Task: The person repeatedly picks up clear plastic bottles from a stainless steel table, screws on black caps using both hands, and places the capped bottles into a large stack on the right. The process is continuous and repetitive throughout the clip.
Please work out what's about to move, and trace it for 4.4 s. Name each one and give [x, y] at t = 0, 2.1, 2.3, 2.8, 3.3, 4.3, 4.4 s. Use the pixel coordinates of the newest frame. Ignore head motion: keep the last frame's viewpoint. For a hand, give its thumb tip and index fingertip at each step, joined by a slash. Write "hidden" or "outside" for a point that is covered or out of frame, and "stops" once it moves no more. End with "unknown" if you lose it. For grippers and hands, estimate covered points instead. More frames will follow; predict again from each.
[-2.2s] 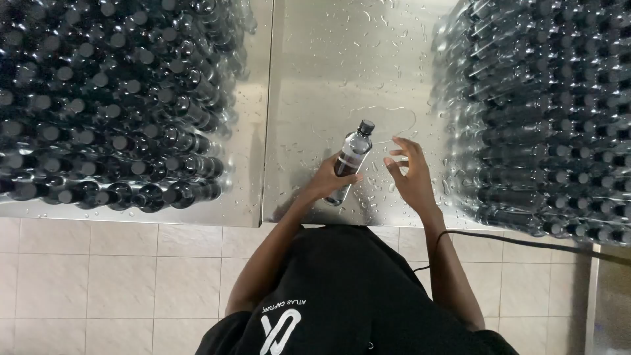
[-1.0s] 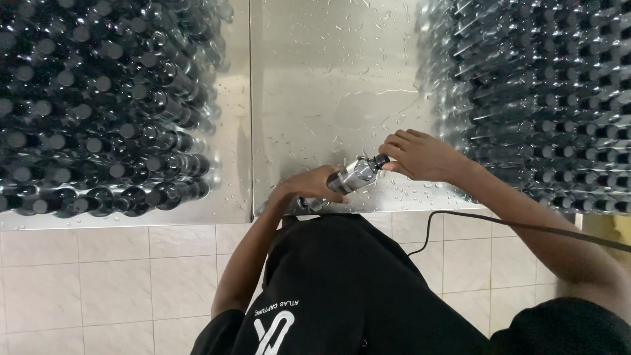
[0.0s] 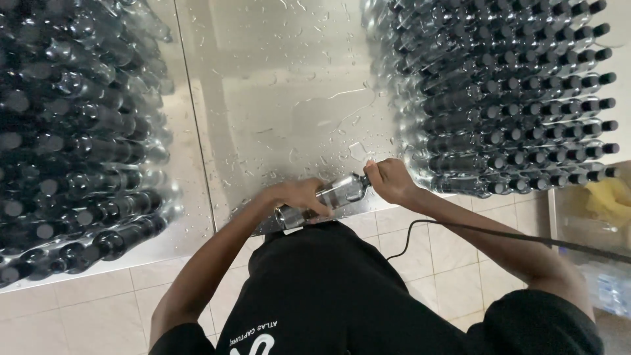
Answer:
clear plastic bottle with black cap: hidden [116, 208] [116, 208] [155, 197] [275, 161] [307, 161] [310, 157]
left hand: [339, 216]/[330, 210] [262, 214]/[250, 189] [259, 224]/[242, 207] [217, 218]/[158, 217] [291, 167]/[284, 152] [322, 170]/[315, 156] [321, 179]/[313, 153]
right hand: [370, 162]/[383, 186] [264, 130]/[259, 119] [170, 199]/[141, 165] [165, 207]/[146, 169] [274, 152]/[300, 113] [350, 149]/[360, 129] [346, 145]/[350, 118]

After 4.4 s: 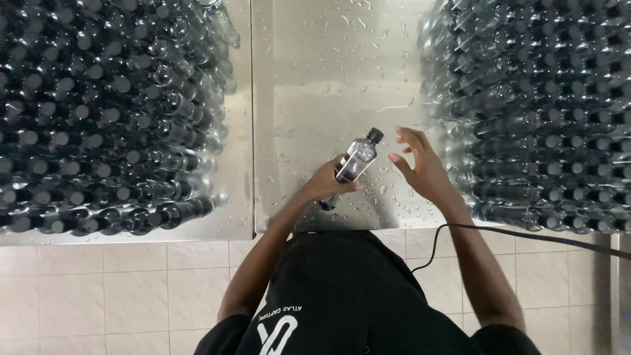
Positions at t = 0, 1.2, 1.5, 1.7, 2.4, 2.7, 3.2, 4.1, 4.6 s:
clear plastic bottle with black cap: [352, 166] [332, 227] [344, 225] [358, 201] [414, 167] [468, 134] [485, 122] hidden hidden
clear plastic bottle with black cap: [181, 212] [181, 212] [181, 212] [181, 212] [181, 212] [181, 212] [181, 212] [181, 212] [218, 201]
left hand: [360, 188]/[355, 162] [317, 249]/[332, 243] [337, 248]/[323, 227] [361, 219]/[368, 204] [400, 178]/[421, 152] [382, 183]/[385, 150] [326, 203]/[315, 177] [242, 230]/[225, 221] [254, 202]/[206, 191]
right hand: [390, 157]/[397, 131] [372, 248]/[385, 218] [390, 227]/[404, 221] [414, 178]/[421, 204] [456, 159]/[451, 161] [482, 125]/[495, 125] [501, 110]/[518, 108] [216, 214]/[203, 174] [211, 218]/[216, 157]

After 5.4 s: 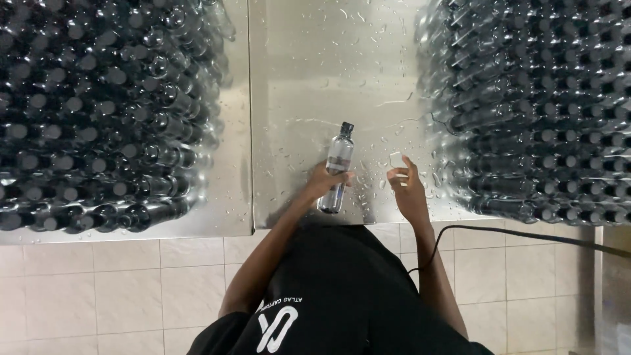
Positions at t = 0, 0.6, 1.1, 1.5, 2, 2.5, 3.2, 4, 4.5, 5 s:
clear plastic bottle with black cap: [337, 169] [341, 184] [348, 182] [352, 191] [355, 196] [377, 197] [433, 166] hidden hidden hidden
left hand: [351, 175]/[346, 168] [350, 207]/[351, 178] [346, 196]/[352, 167] [358, 211]/[360, 177] [355, 217]/[363, 199] [382, 218]/[383, 201] [417, 181]/[437, 154] [303, 192]/[289, 175] [206, 202]/[172, 219] [188, 191]/[165, 201]
right hand: [389, 175]/[405, 157] [377, 167]/[372, 149] [386, 155]/[407, 183] [393, 184]/[393, 167] [395, 195]/[399, 172] [423, 179]/[424, 200] [469, 163]/[465, 164] [504, 129]/[522, 126] [330, 151]/[323, 126] [322, 185]/[323, 171]

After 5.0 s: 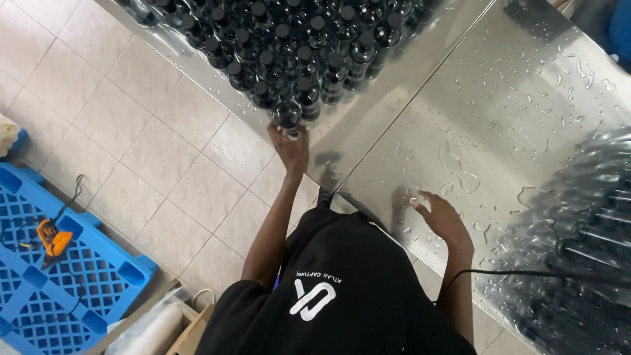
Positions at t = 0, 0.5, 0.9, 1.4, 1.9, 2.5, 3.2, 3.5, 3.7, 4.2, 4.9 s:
clear plastic bottle: [288, 116] [309, 137] [315, 133] [326, 116] [313, 123] [315, 125] [318, 125] [318, 127] [318, 125] [336, 118] [449, 193]
black bottle cap: hidden hidden hidden hidden hidden [362, 128] [314, 119] [312, 124] [313, 121] [346, 103] [468, 155]
left hand: [305, 122]/[281, 115] [322, 143]/[303, 125] [317, 141]/[303, 123] [324, 127]/[309, 111] [318, 136]/[302, 125] [331, 141]/[309, 114] [331, 144]/[321, 117] [330, 144]/[320, 117] [329, 143]/[320, 117] [352, 138]/[341, 112] [446, 198]/[443, 188]
right hand: [412, 202]/[417, 192] [415, 192]/[419, 183] [578, 107]/[576, 101] unknown

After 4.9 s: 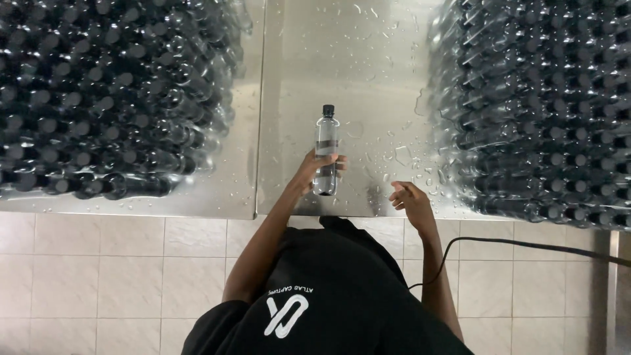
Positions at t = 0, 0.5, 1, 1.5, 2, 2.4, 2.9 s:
clear plastic bottle: [326, 152] [339, 154] [335, 169] [294, 196] [267, 217] [302, 191] [324, 209]
black bottle cap: [328, 110] [343, 115] [358, 139] [328, 171] [306, 196] [346, 174] [373, 204]
left hand: [337, 156]/[336, 148] [354, 159]/[349, 152] [341, 189]/[346, 159] [293, 216]/[304, 197] [266, 235]/[279, 227] [303, 211]/[315, 192] [327, 230]/[335, 225]
right hand: [397, 188]/[392, 184] [393, 183]/[385, 177] [371, 152]/[367, 134] [330, 179]/[340, 163] [309, 207]/[321, 182] [349, 159]/[364, 178] [369, 214]/[383, 199]

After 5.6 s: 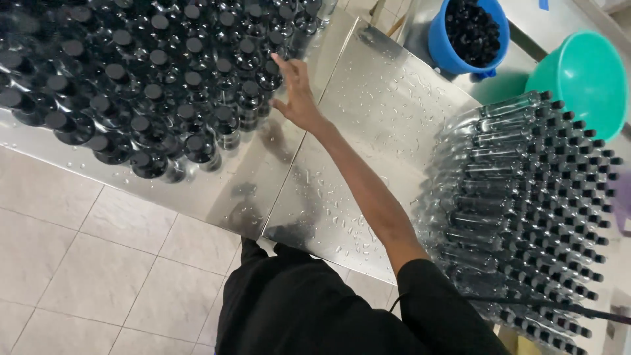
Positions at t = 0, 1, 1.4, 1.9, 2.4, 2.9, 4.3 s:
clear plastic bottle with black cap: hidden [339, 196] [342, 205] [350, 207] [358, 233] [368, 248] [387, 269]
left hand: outside/[177, 316] [353, 206]/[349, 195] [354, 212]/[350, 203] [358, 222]/[355, 207] [365, 256]/[364, 231] [371, 274]/[370, 239] [392, 299]/[390, 288]
right hand: [266, 100]/[274, 56] [365, 184]/[388, 164] [403, 223]/[412, 212] [400, 218]/[407, 200] [396, 223]/[400, 224] [397, 259]/[402, 249] [431, 278]/[430, 273]

